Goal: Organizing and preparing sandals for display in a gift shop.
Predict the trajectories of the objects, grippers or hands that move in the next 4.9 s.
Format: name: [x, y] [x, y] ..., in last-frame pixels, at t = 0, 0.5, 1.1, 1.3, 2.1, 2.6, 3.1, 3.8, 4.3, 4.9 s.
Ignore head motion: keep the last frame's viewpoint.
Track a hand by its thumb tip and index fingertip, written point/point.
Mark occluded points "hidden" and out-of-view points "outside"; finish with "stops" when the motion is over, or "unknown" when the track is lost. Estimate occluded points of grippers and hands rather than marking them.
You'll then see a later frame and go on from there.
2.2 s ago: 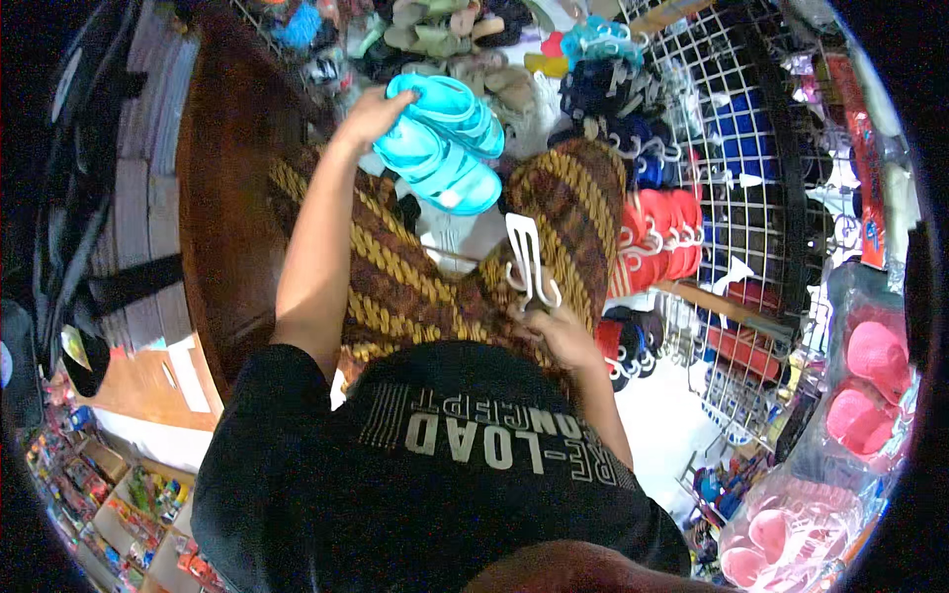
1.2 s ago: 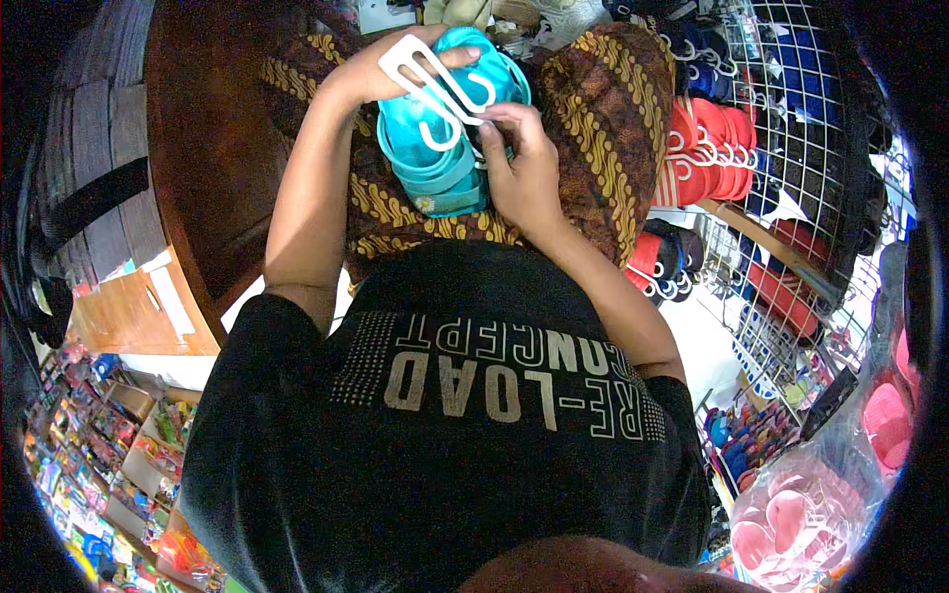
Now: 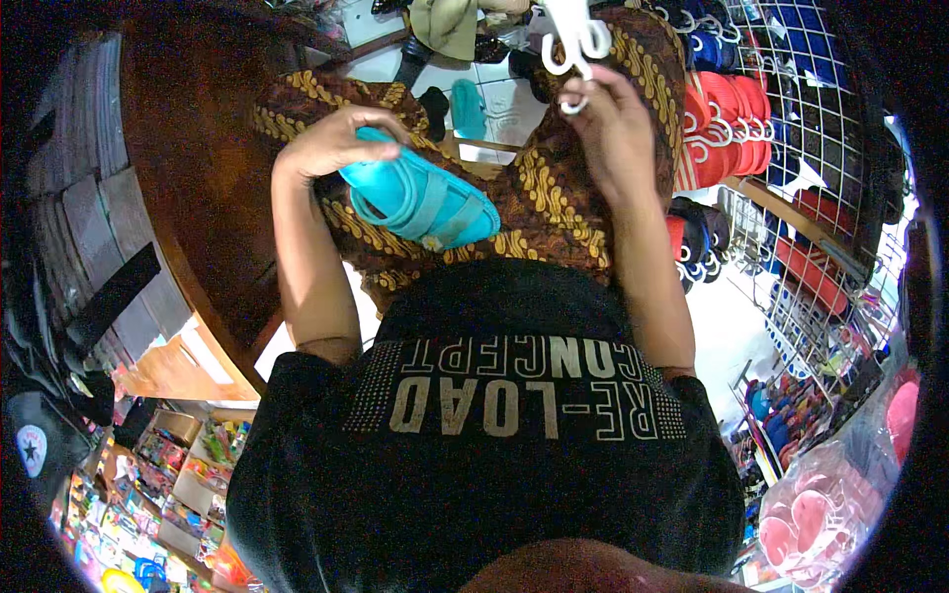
turquoise strap sandal: [420, 197] [458, 65] [483, 110] [484, 105] outside [524, 29] [541, 75] [546, 125] [544, 141] [531, 151]
turquoise strap sandal: [469, 108] [469, 108] [469, 108] [464, 112] [431, 1] [420, 2] [444, 74] [450, 130] [446, 147] [438, 160]
white plastic sandal hanger: [572, 37] outside outside outside hidden hidden outside hidden hidden [585, 87]
left hand: [403, 157]/[405, 143] [446, 56]/[412, 68] [483, 119]/[461, 121] [484, 116]/[463, 117] [449, 11]/[445, 22] [458, 42]/[453, 18] [410, 56]/[443, 42] [370, 80]/[455, 62] [368, 90]/[452, 69] [357, 83]/[446, 72]
right hand: [584, 84]/[577, 70] outside outside outside outside [565, 9]/outside [569, 54]/[530, 30] [565, 95]/[530, 81] [559, 119]/[530, 88] [597, 102]/[611, 83]

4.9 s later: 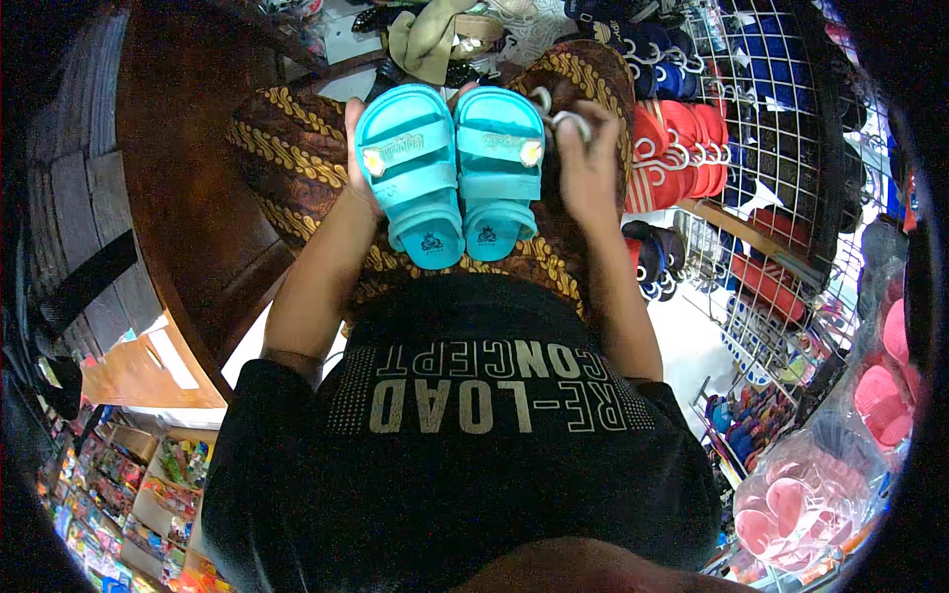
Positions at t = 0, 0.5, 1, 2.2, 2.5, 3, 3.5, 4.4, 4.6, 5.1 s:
turquoise strap sandal: [498, 170] [504, 171] [505, 170] [500, 171] [501, 172] [527, 195] [576, 75] outside outside outside
turquoise strap sandal: [411, 175] [421, 178] [428, 174] [426, 166] [423, 168] [440, 187] [500, 23] outside outside outside
white plastic sandal hanger: [552, 113] [516, 158] [455, 230] [470, 210] [473, 202] [508, 164] [575, 34] outside stops
left hand: [341, 96]/[427, 92] [359, 95]/[437, 93] [373, 95]/[499, 85] [392, 79]/[467, 96] [387, 89]/[467, 105] [378, 122]/[519, 118] outside/[443, 13] outside outside [460, 36]/[433, 47]
right hand: [563, 126]/[576, 110] [638, 131]/[612, 119] [495, 185]/[487, 171] [503, 170]/[511, 161] [499, 153]/[518, 153] [538, 85]/[546, 77] [588, 14]/[580, 13] outside outside [506, 62]/[503, 61]

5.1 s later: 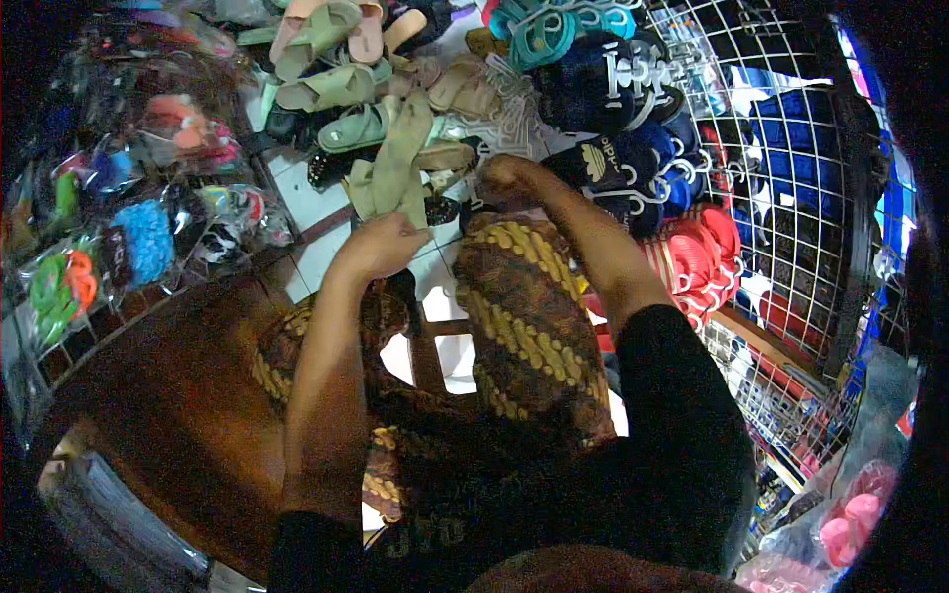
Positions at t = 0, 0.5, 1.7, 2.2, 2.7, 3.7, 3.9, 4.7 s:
olive cross-strap sandals: [391, 166] [396, 161] [480, 202] [512, 199] [512, 199] hidden hidden hidden
black studded sandal: [439, 211] [439, 211] [439, 211] [414, 207] [410, 207] [551, 165] [610, 314] [595, 553]
black studded sandal: [331, 166] [331, 166] [331, 166] [331, 166] [331, 166] [359, 189] [368, 218] [526, 569]
left hand: [433, 237]/[407, 247] [417, 240]/[400, 235] [337, 186]/[357, 199] [379, 239]/[381, 240] [345, 209]/[334, 213] [346, 170]/[334, 171] [360, 183]/[373, 172] [457, 441]/[514, 382]
right hand: [486, 193]/[482, 189] [431, 165]/[408, 146] [489, 206]/[495, 200] [443, 223]/[445, 205] [452, 211]/[450, 199] [579, 137]/[572, 120] [664, 150]/[633, 131] [668, 408]/[632, 344]

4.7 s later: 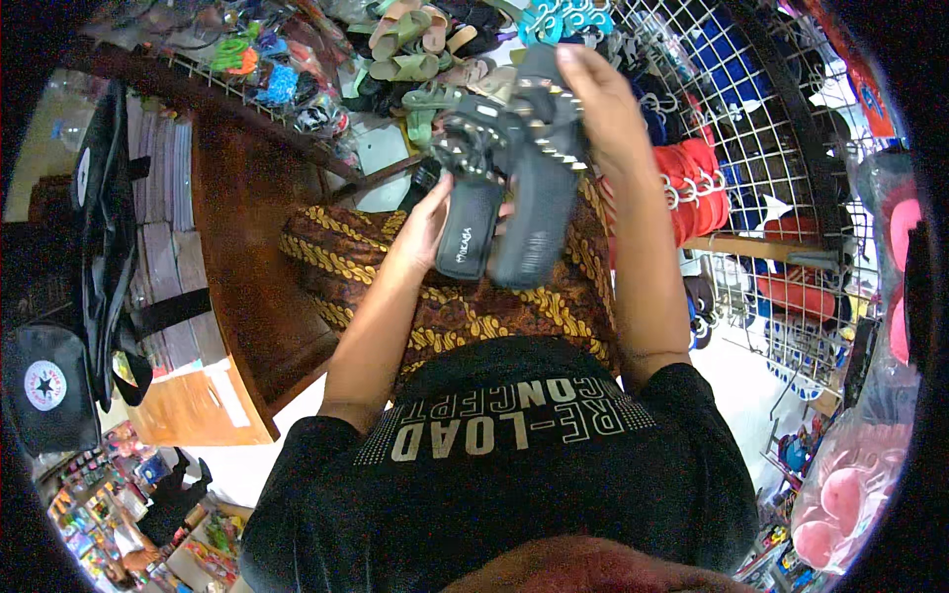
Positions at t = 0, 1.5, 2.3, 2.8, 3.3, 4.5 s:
black studded sandal: [540, 170] [505, 87] [488, 102] [473, 108] [466, 101] [467, 97]
black studded sandal: [472, 185] [421, 174] [472, 186] stops
sage green slide sandal: [405, 67] [405, 67] [405, 67] [416, 68] [455, 74] hidden
plain black sandal: hidden hidden hidden hidden [407, 89] [421, 128]
left hand: [445, 168]/[498, 164] [434, 171]/[427, 171] [450, 178]/[437, 173] [456, 71]/[430, 71] [447, 132]/[442, 135] [444, 134]/[434, 138]
right hand: [554, 59]/[539, 60] [512, 87]/[526, 80] [501, 114]/[510, 110] [487, 114]/[495, 109] [485, 115]/[492, 104] [487, 107]/[497, 102]

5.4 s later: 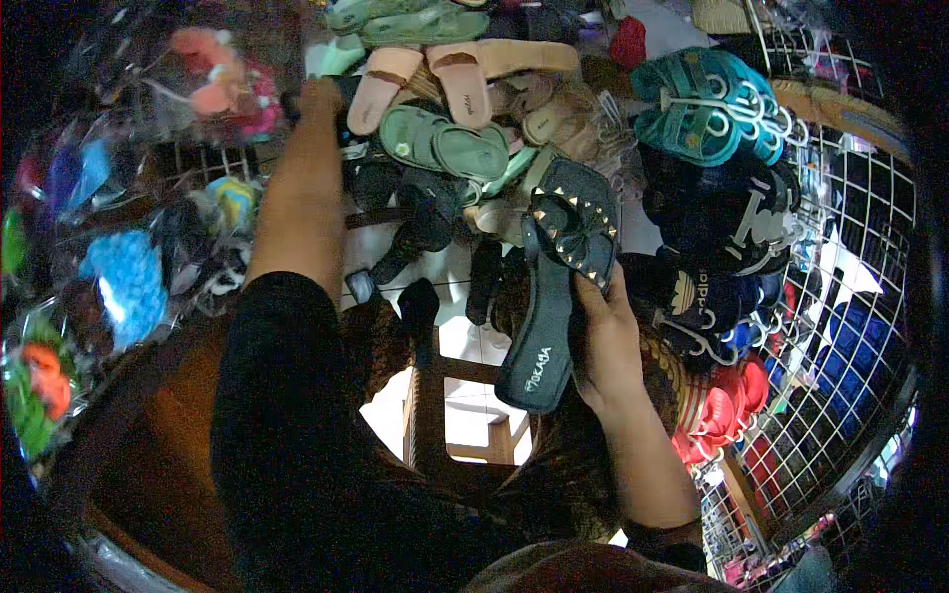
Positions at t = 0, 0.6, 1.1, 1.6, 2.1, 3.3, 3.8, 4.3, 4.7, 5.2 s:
black studded sandal: [560, 279] [553, 276] [693, 380] [640, 575] [596, 587] [586, 266] [537, 249] [498, 263] [495, 259] [525, 247]
black studded sandal: [314, 101] [350, 98] [437, 230] [480, 541] outside [349, 320] [447, 305] [450, 293] stops
green sandal with flower: [442, 144] [442, 144] [442, 144] [442, 144] [442, 144] [442, 144] [442, 144] [442, 144] [434, 163] [422, 182]
left hand: [336, 89]/[330, 86] [370, 119]/[351, 116] [418, 272]/[485, 232] outside/[515, 566] outside [349, 339]/[321, 299] [460, 318]/[443, 296] [433, 176]/[403, 162] [463, 162]/[438, 133] [483, 39]/[480, 19]
right hand: [583, 272]/[584, 246] [577, 268]/[580, 234] [707, 351]/[647, 386] [655, 583]/[595, 588] [611, 585]/outside [620, 250]/[614, 227] [557, 238]/[580, 219] [521, 248]/[545, 229] [519, 249]/[541, 229] [546, 242]/[557, 221]

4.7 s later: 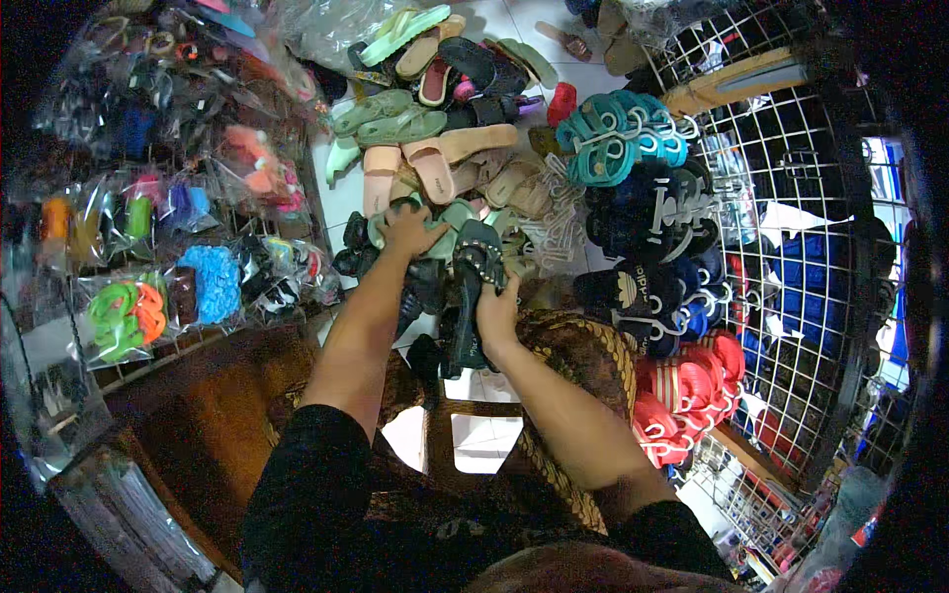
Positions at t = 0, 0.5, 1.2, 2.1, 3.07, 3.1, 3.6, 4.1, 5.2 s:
black studded sandal: [473, 292] [488, 272] [545, 241] [418, 347] [381, 344] [375, 340] [400, 323] [397, 340] hidden
black studded sandal: [476, 334] [476, 334] [476, 334] [476, 334] [476, 334] [476, 334] [477, 315] [472, 319] [544, 553]
black studded sandal: [451, 341] [451, 341] [451, 341] [451, 341] [451, 341] [451, 341] [451, 341] [444, 328] [431, 489]
left hand: [444, 229]/[424, 210] [447, 131]/[443, 115] [402, 238]/[390, 234] [509, 438]/[504, 439] [385, 337]/[397, 332] [375, 331]/[388, 326] [406, 346]/[398, 339] [448, 367]/[439, 354] [376, 498]/[461, 459]
right hand: [489, 280]/[505, 265] [500, 264]/[509, 252] [563, 226]/[563, 212] [445, 343]/[439, 323] [437, 311]/[437, 300] [458, 282]/[457, 278] [472, 328]/[486, 329] [478, 331]/[494, 331] [545, 478]/[530, 450]

